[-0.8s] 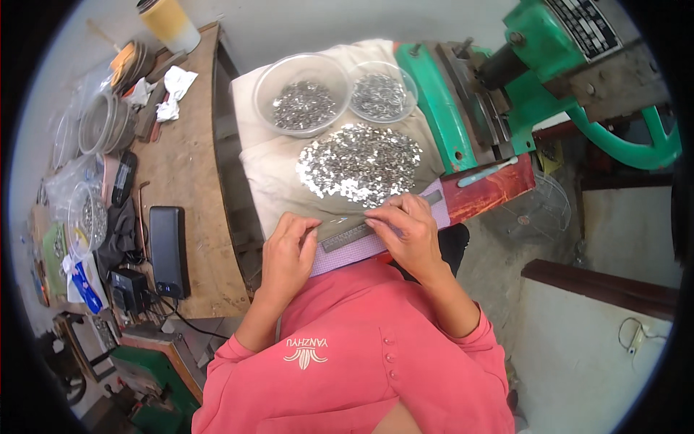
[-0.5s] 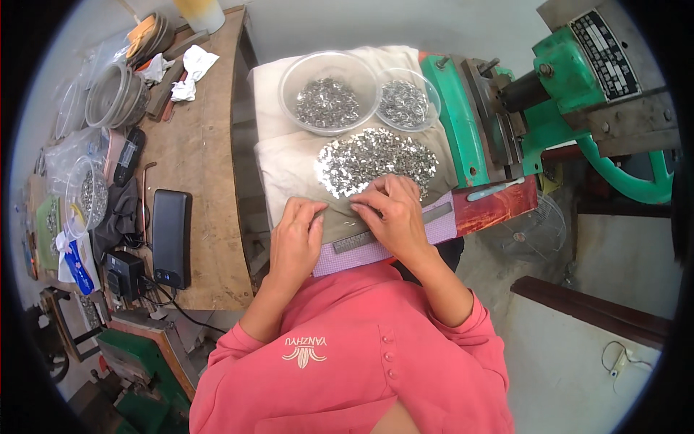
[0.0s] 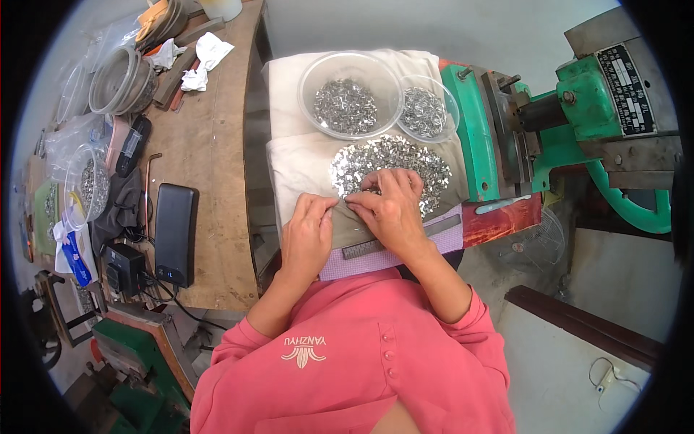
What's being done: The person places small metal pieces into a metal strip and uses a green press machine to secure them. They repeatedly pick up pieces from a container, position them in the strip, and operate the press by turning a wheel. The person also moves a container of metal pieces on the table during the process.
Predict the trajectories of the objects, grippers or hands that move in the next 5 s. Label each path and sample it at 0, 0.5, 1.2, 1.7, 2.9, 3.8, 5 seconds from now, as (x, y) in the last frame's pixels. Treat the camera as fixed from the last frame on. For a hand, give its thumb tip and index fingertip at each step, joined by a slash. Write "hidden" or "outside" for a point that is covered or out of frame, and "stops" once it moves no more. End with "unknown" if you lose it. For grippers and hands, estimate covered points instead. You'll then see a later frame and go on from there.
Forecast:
left hand: (327, 212)/(331, 201) (331, 211)/(334, 199) (341, 206)/(337, 200) (341, 204)/(337, 199) (332, 201)/(330, 194) stops
right hand: (357, 205)/(353, 199) (362, 208)/(362, 201) (376, 216)/(376, 211) (370, 212)/(368, 209) (362, 224)/(366, 216) (371, 268)/(379, 264) (455, 253)/(454, 253)

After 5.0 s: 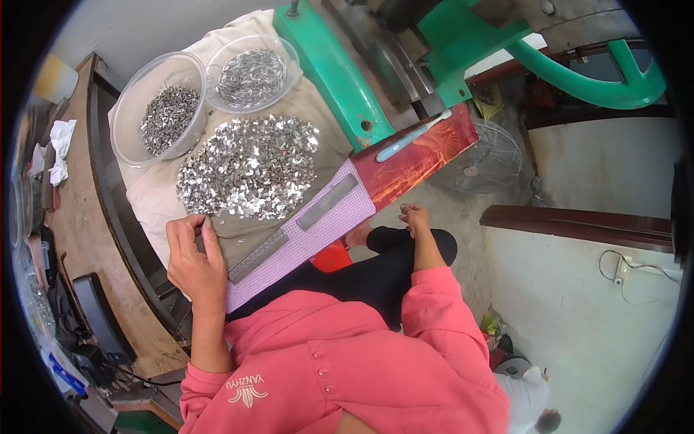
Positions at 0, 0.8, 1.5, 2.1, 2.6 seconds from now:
right hand: (400, 205)/(400, 205) (398, 197)/(404, 195) (399, 193)/(406, 184) (383, 185)/(386, 178) (392, 203)/(393, 203)

